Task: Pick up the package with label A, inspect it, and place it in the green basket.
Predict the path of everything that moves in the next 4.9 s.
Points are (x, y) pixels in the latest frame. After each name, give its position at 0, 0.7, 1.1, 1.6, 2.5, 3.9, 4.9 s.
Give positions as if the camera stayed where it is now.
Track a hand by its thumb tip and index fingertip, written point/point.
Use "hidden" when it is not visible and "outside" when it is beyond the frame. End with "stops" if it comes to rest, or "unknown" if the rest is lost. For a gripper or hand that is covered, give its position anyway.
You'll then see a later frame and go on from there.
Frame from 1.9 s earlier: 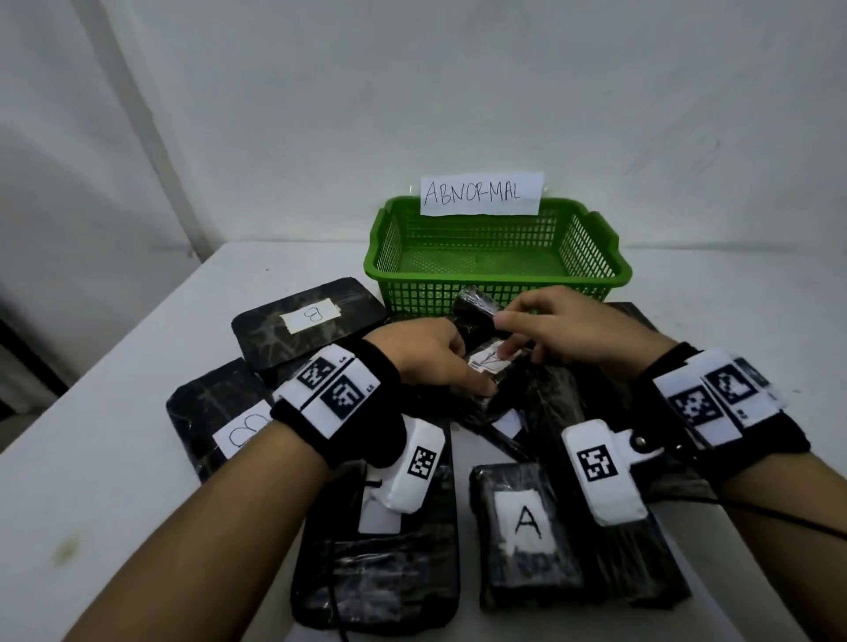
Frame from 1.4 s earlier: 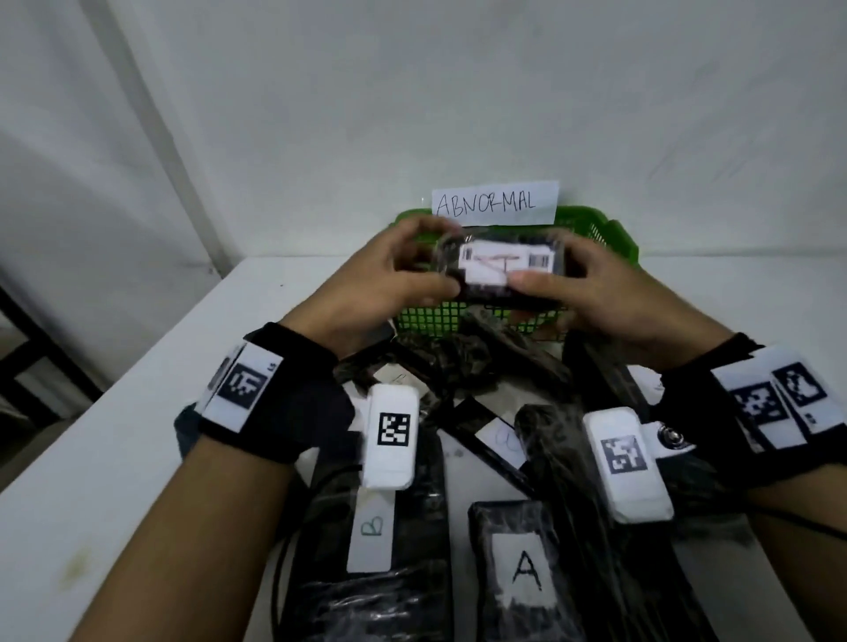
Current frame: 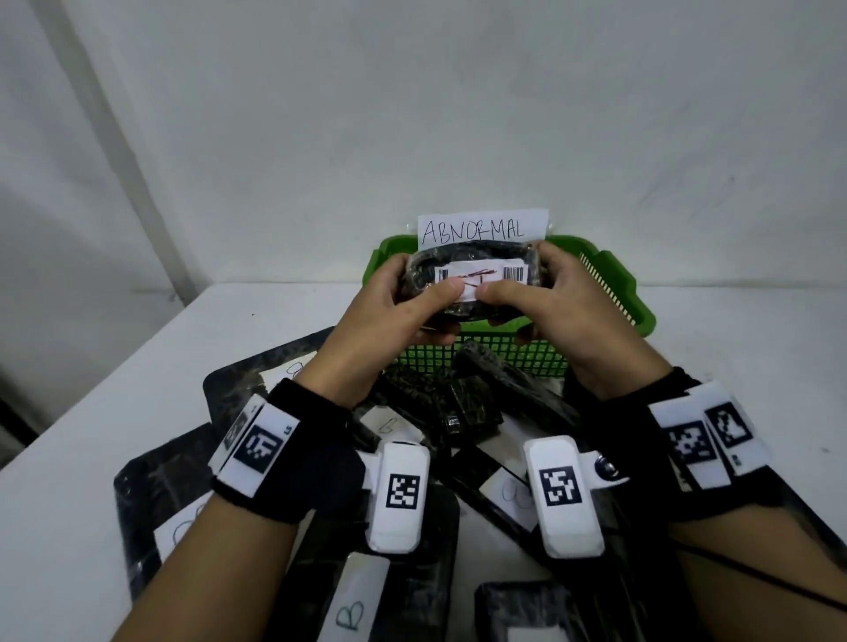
small black package with white label A: (474, 279) (463, 278) (468, 266) (470, 285) (470, 274) (473, 266) (469, 255)
left hand: (456, 277)/(450, 265) (452, 269)/(436, 266) (434, 241)/(417, 253) (463, 293)/(442, 252) (455, 278)/(441, 243) (438, 249)/(436, 247) (448, 257)/(448, 227)
right hand: (474, 287)/(489, 262) (471, 277)/(490, 259) (461, 304)/(477, 234) (472, 295)/(480, 244) (476, 278)/(489, 240) (469, 288)/(489, 227) (493, 244)/(509, 189)

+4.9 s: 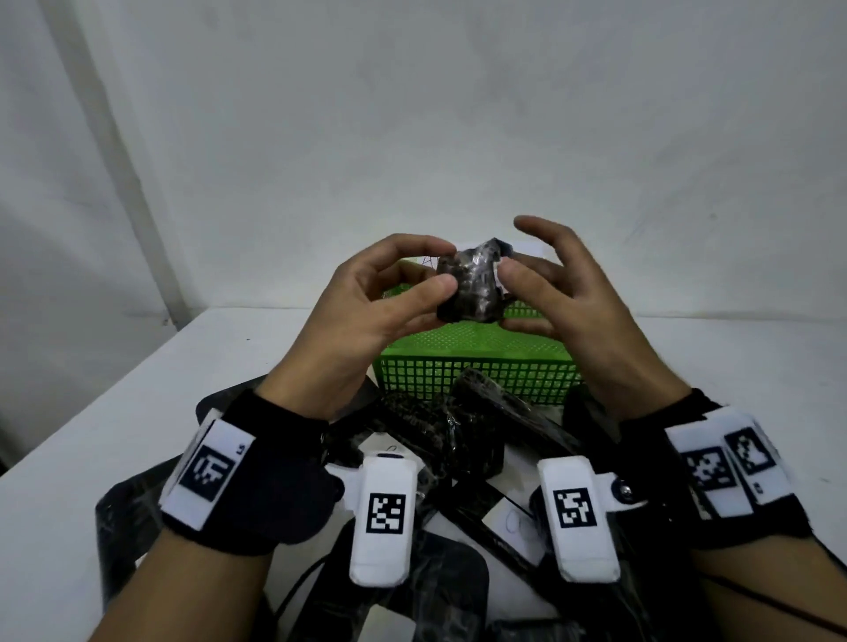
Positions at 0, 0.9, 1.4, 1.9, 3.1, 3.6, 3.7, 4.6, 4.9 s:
small black package with white label A: (475, 281) (467, 290) (491, 298) (494, 281) (487, 296) (456, 293) (457, 291) (477, 312) (454, 286)
left hand: (455, 282)/(453, 254) (465, 304)/(447, 268) (480, 319)/(468, 266) (472, 314)/(458, 224) (490, 337)/(467, 260) (439, 308)/(447, 264) (435, 307)/(448, 257) (455, 322)/(460, 293) (423, 297)/(425, 274)
right hand: (498, 270)/(510, 219) (484, 299)/(496, 216) (491, 298)/(504, 257) (533, 229)/(474, 244) (481, 292)/(483, 271) (480, 282)/(484, 241) (481, 287)/(491, 226) (496, 263)/(484, 271) (486, 297)/(480, 272)

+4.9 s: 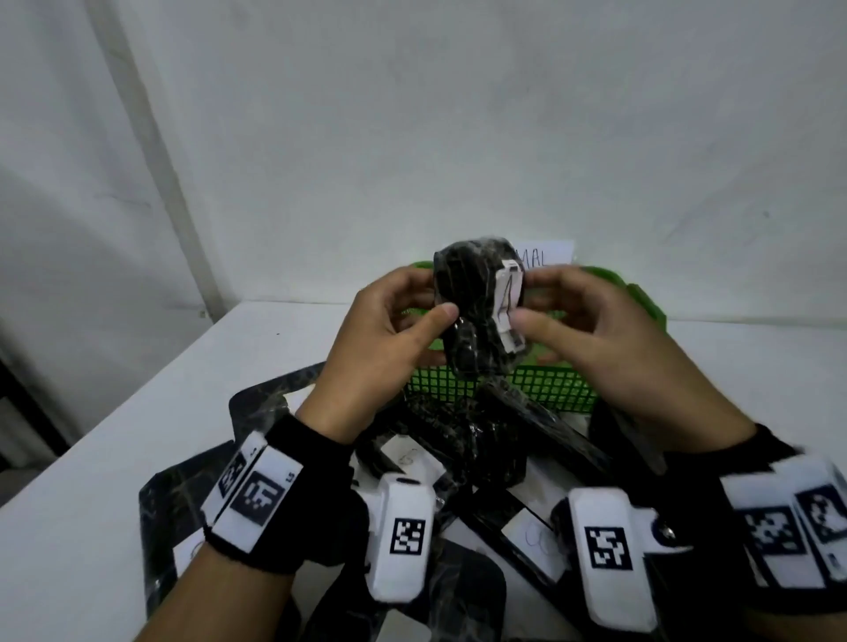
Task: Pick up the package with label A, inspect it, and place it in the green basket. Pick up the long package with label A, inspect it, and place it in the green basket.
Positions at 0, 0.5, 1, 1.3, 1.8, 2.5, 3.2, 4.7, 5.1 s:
small black package with white label A: (480, 306) (457, 223) (431, 292) (429, 301) (440, 330) stops
long black package with cream label A: (543, 429) (543, 429) (543, 429) (543, 429) (543, 429) (543, 429) (494, 280) (487, 332) (505, 331)
left hand: (450, 306)/(452, 282) (395, 227)/(408, 222) (399, 247)/(415, 240) (407, 247)/(424, 244) (462, 233)/(473, 247) (546, 421)/(567, 406) (451, 302)/(441, 249) (468, 322)/(457, 303) (484, 322)/(464, 314)
right hand: (513, 311)/(508, 282) (480, 233)/(488, 227) (448, 300)/(447, 285) (444, 313)/(449, 299) (471, 237)/(487, 248) (602, 396)/(614, 400) (555, 270)/(556, 269) (494, 335)/(507, 337) (511, 334)/(529, 338)

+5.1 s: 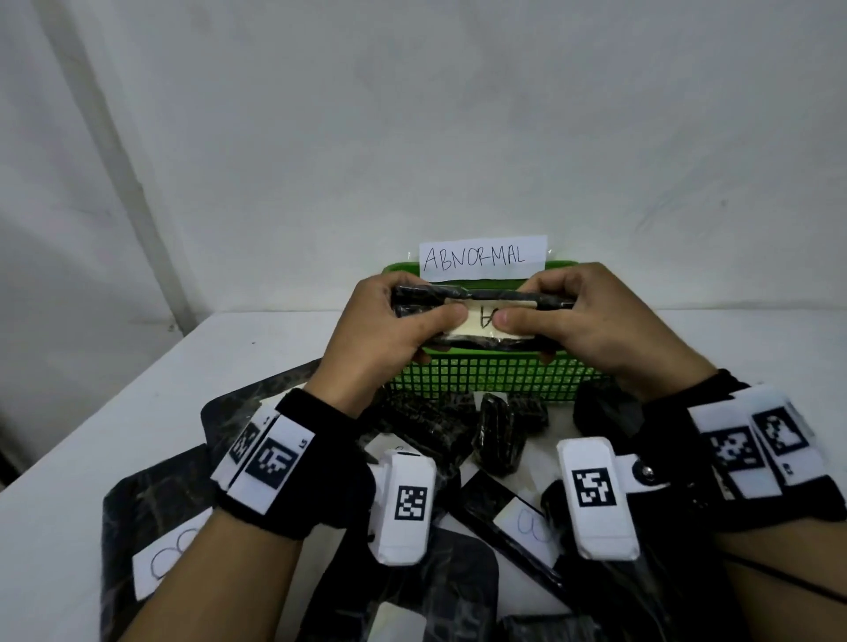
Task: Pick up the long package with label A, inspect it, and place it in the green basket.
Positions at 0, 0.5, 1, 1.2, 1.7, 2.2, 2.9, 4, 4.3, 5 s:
long black package with cream label A: (483, 319) (487, 301) (501, 289) (497, 292) (483, 303) (483, 294) (484, 293) (498, 294) (519, 343) (489, 281)
left hand: (462, 307)/(441, 300) (458, 300)/(453, 296) (452, 266)/(449, 281) (461, 294)/(445, 254) (452, 302)/(445, 259) (455, 291)/(448, 284) (455, 303)/(436, 258) (459, 308)/(460, 296) (492, 326)/(480, 280) (448, 266)/(474, 250)
right hand: (489, 318)/(506, 321) (496, 292)/(508, 291) (497, 292)/(514, 252) (521, 285)/(525, 249) (498, 299)/(506, 274) (499, 292)/(502, 281) (502, 308)/(511, 238) (531, 260)/(554, 219) (500, 286)/(520, 261) (507, 322)/(484, 249)

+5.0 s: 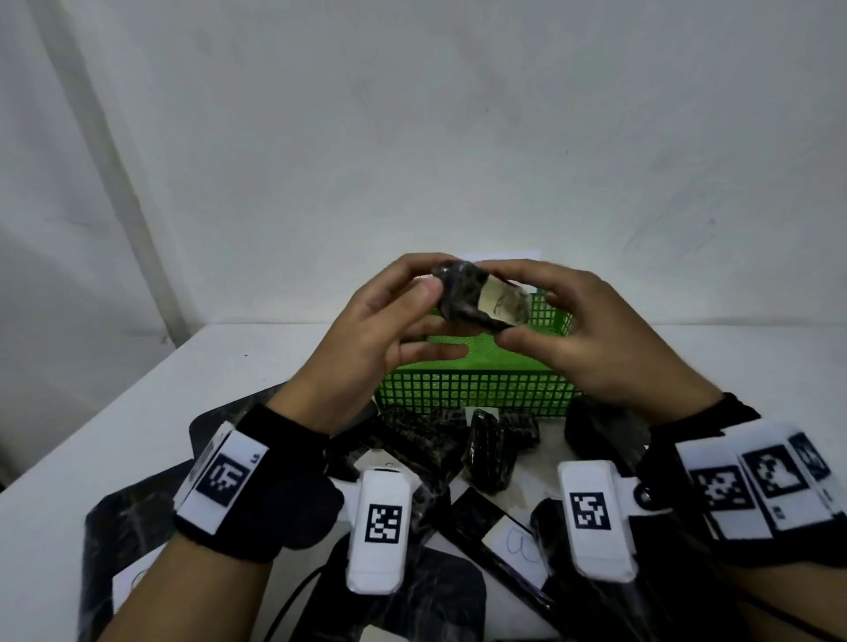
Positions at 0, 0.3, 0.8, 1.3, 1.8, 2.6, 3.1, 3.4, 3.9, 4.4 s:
long black package with cream label A: (480, 297) (484, 312) (459, 316) (442, 320) (483, 341) (451, 307) (439, 317) (469, 318) (471, 307) (452, 315)
left hand: (437, 283)/(463, 268) (464, 302)/(476, 287) (440, 275)/(473, 302) (439, 301)/(445, 303) (481, 373)/(467, 310) (431, 331)/(441, 285) (439, 290)/(419, 262) (473, 371)/(444, 259) (470, 349)/(456, 285) (452, 358)/(448, 307)
right hand: (497, 339)/(474, 267) (476, 354)/(460, 278) (463, 354)/(441, 270) (449, 347)/(451, 309) (473, 324)/(474, 289) (466, 308)/(454, 277) (440, 362)/(450, 302) (471, 289)/(475, 259) (483, 278)/(469, 275) (470, 288)/(458, 280)

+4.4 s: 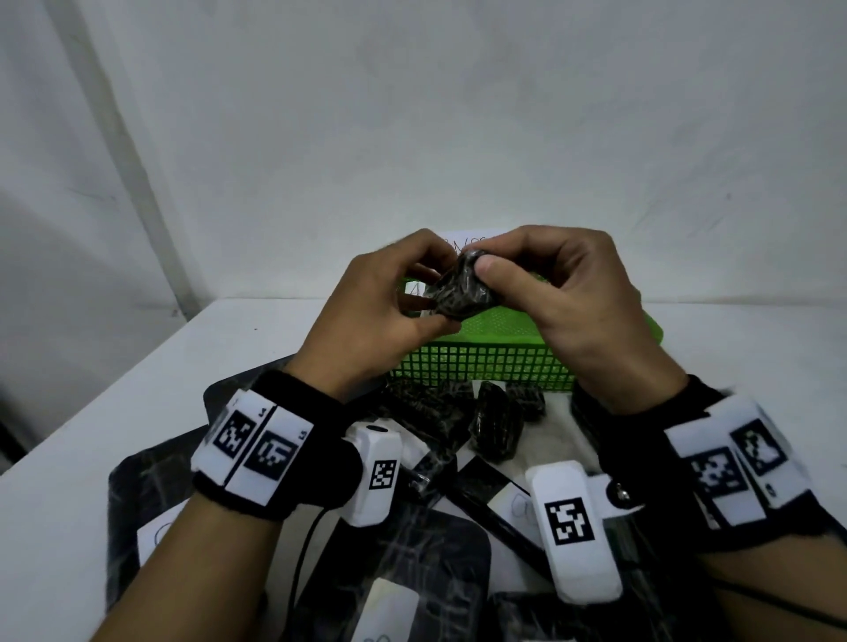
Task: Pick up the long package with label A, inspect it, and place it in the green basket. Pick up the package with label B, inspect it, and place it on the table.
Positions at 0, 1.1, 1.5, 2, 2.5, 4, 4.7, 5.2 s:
long black package with cream label A: (462, 285) (479, 259) (476, 296) (478, 300) (478, 300) hidden hidden hidden
black package with white label B: (410, 453) (410, 453) (410, 453) (410, 453) (410, 453) (467, 240) (476, 291) (478, 285)
left hand: (461, 329)/(458, 277) (378, 200)/(406, 206) (424, 243)/(424, 254) (400, 228)/(415, 232) (366, 253)/(376, 266) (431, 239)/(420, 235) (441, 267)/(447, 272) (458, 286)/(454, 268)
right hand: (480, 257)/(469, 249) (497, 241)/(488, 240) (486, 294)/(488, 289) (466, 265)/(465, 267) (382, 258)/(400, 266) (478, 243)/(481, 215) (491, 289)/(485, 269) (494, 280)/(491, 262)

